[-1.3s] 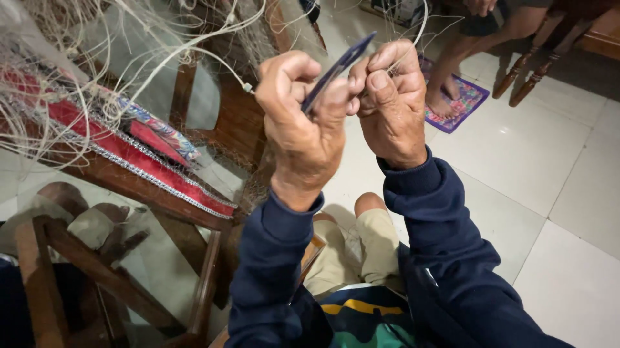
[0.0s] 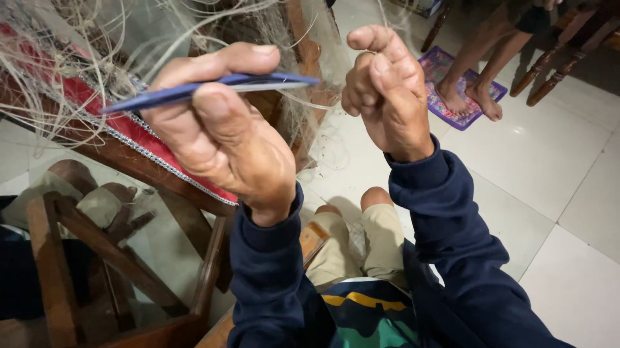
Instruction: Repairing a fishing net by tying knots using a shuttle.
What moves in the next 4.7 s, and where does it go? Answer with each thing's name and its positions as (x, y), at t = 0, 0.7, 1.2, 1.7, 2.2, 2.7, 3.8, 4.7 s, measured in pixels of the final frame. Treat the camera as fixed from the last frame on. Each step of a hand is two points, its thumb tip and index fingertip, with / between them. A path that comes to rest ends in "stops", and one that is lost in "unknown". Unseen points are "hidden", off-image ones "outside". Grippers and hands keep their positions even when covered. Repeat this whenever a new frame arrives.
blue netting shuttle: (211, 88) (177, 63) (180, 63) (173, 66) (159, 117) (162, 158) (100, 243) (70, 262)
translucent fishing net: (271, 43) (271, 38) (279, 34) (268, 36) (279, 49) (283, 61) (290, 77) (284, 75)
left hand: (209, 94)/(216, 72) (166, 69)/(186, 47) (168, 72)/(189, 48) (165, 76)/(189, 54) (153, 121)/(167, 97) (157, 164)/(171, 138) (55, 295)/(109, 230) (29, 306)/(80, 257)
right hand: (378, 62)/(356, 39) (378, 50)/(357, 46) (361, 64)/(366, 26) (352, 72)/(330, 48) (355, 79)/(359, 84) (363, 99)/(368, 104) (359, 106)/(367, 111) (347, 107)/(354, 109)

